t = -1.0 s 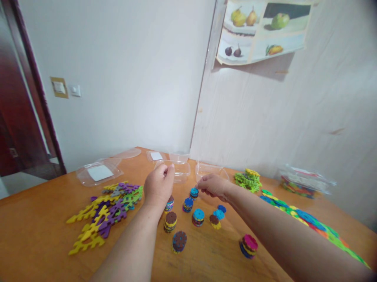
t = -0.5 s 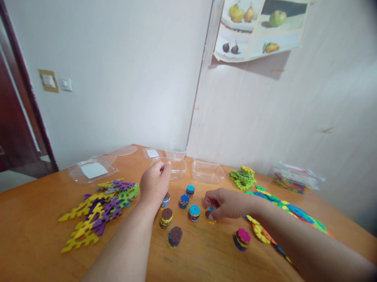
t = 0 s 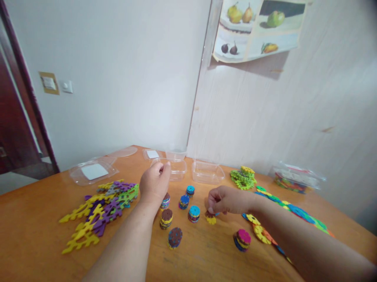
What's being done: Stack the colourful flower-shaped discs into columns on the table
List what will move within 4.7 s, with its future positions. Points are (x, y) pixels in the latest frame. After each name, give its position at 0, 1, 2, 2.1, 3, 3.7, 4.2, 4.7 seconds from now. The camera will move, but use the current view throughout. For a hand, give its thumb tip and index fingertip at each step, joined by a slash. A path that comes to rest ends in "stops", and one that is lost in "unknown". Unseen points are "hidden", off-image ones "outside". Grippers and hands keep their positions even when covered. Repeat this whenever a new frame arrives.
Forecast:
brown flower disc: (210, 214) (195, 209) (195, 209) (195, 209) (195, 209) hidden hidden hidden
yellow flower disc: (211, 220) (211, 220) (211, 220) (211, 220) (210, 217) (195, 209) stops
light blue flower disc: (213, 211) (213, 211) (213, 211) (213, 211) (213, 211) (213, 211) (212, 211) (194, 188)
right hand: (212, 214)/(212, 212) (222, 209)/(218, 203) (194, 192)/(194, 186) (197, 191)/(197, 186) (215, 218)/(213, 212) (205, 203)/(203, 199) (219, 217)/(214, 210) (198, 187)/(198, 185)

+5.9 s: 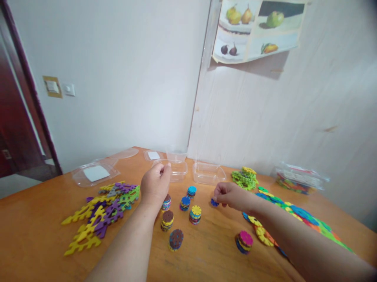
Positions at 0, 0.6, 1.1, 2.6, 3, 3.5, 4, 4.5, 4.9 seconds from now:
dark blue flower disc: (215, 202) (197, 210) stops
clear plastic tray: (209, 173) (209, 173) (209, 173) (209, 173) (209, 173) (208, 173) (223, 198) (222, 200) (225, 202)
left hand: (169, 166)/(165, 178) (169, 165)/(165, 178) (168, 165)/(164, 178) (152, 163)/(153, 172) (155, 163)/(155, 174) (156, 163)/(155, 176) (160, 165)/(159, 177) stops
right hand: (215, 201)/(218, 200) (199, 205)/(202, 205) (200, 206)/(201, 210) (258, 230)/(263, 246) (251, 214)/(252, 220) (216, 180)/(213, 178) (241, 207)/(239, 211) (236, 214)/(233, 216) (244, 214)/(239, 215)

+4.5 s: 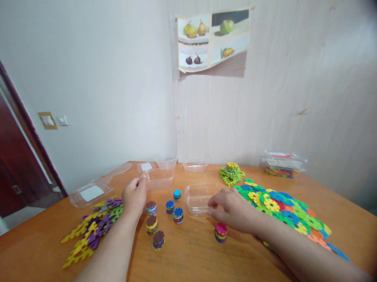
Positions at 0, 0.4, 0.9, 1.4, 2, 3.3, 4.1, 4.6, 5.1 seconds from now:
pink flower disc: (221, 228) (221, 228) (221, 228) (221, 228) (222, 228) (190, 203) stops
yellow flower disc: hidden hidden hidden hidden hidden (222, 229) (223, 229) (203, 203) (192, 206)
right hand: (214, 210)/(213, 212) (218, 208)/(216, 211) (231, 208)/(226, 208) (227, 211)/(222, 209) (229, 234)/(222, 226) (207, 201)/(206, 203) (232, 239)/(221, 226) (209, 208)/(204, 201) (200, 204)/(195, 200)

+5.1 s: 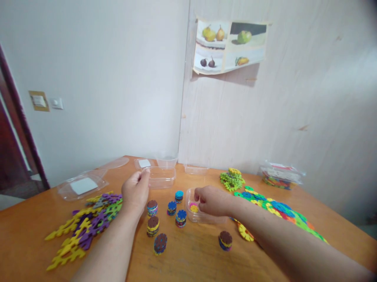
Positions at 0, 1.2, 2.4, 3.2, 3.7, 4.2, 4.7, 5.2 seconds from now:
brown flower disc: (226, 237) (226, 237) (205, 200) (193, 206) (192, 204) (192, 205) (192, 205) hidden
brown flower disc: hidden hidden (226, 237) (226, 237) (226, 237) (226, 237) (224, 225) (193, 202)
right hand: (203, 207)/(197, 202) (211, 204)/(207, 206) (210, 208)/(207, 203) (208, 209)/(202, 210) (206, 207)/(195, 208) (231, 239)/(225, 229) (232, 235)/(225, 229) (197, 206)/(195, 204)

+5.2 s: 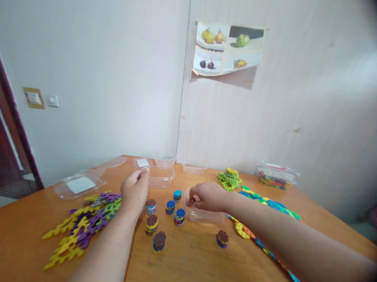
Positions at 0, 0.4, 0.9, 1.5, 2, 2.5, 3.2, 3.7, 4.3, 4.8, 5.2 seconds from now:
brown flower disc: (223, 236) (223, 236) (223, 235) (199, 199) (190, 202) (190, 202) (190, 202) hidden hidden hidden hidden
yellow flower disc: hidden hidden hidden (223, 237) (223, 237) (223, 236) (193, 198) (190, 202) (190, 202) (190, 202) hidden
yellow flower disc: hidden hidden hidden hidden hidden hidden (223, 236) (223, 236) (223, 230) (194, 196) (191, 202)
right hand: (196, 205)/(193, 203) (206, 201)/(205, 202) (231, 244)/(222, 234) (202, 205)/(199, 200) (202, 199)/(200, 196) (230, 247)/(221, 231) (198, 202)/(194, 194) (227, 225)/(227, 228) (231, 239)/(223, 229) (198, 201)/(195, 194) (214, 206)/(213, 208)

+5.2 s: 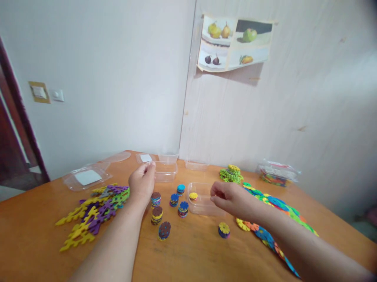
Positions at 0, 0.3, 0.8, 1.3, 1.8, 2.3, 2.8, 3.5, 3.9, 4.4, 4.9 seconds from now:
yellow flower disc: (224, 228) (224, 228) (222, 212) (193, 194) (193, 194) (193, 193) (193, 193) (193, 193) hidden hidden hidden
dark blue flower disc: hidden hidden (224, 229) (224, 229) (224, 229) (224, 229) (224, 228) (202, 192) (193, 195) stops
right hand: (216, 199)/(215, 201) (233, 233)/(227, 222) (228, 220)/(221, 212) (202, 193)/(198, 188) (204, 203)/(198, 205) (210, 194)/(206, 195) (235, 237)/(225, 228) (206, 198)/(203, 191) (202, 193)/(201, 186) (204, 199)/(199, 200) (218, 202)/(216, 205)

